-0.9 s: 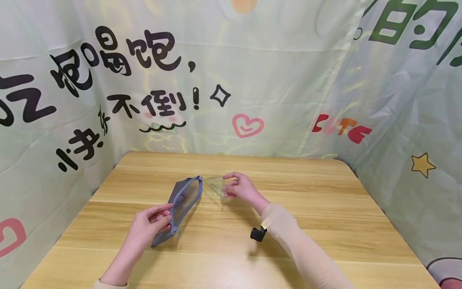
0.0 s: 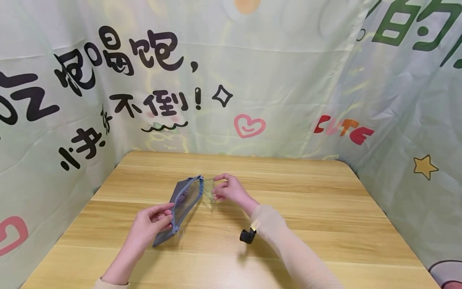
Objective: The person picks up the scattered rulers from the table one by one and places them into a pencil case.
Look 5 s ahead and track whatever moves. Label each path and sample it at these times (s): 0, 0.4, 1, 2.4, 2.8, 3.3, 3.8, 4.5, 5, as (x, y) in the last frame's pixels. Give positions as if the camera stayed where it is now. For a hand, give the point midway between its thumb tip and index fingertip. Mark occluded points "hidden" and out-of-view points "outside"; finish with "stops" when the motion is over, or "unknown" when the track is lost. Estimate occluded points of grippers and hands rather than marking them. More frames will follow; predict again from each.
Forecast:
clear triangle ruler: (208, 188) (204, 189) (200, 190) (193, 192) (191, 193) (191, 193) hidden hidden hidden
right hand: (217, 186) (213, 187) (210, 188) (201, 188) (200, 188) (200, 189) (203, 190) (215, 191) (224, 191)

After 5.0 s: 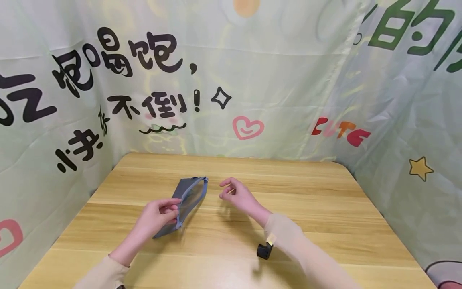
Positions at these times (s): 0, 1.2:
blue mesh pencil case: (187, 203) (195, 195)
left hand: (183, 208) (203, 210)
right hand: (223, 192) (252, 203)

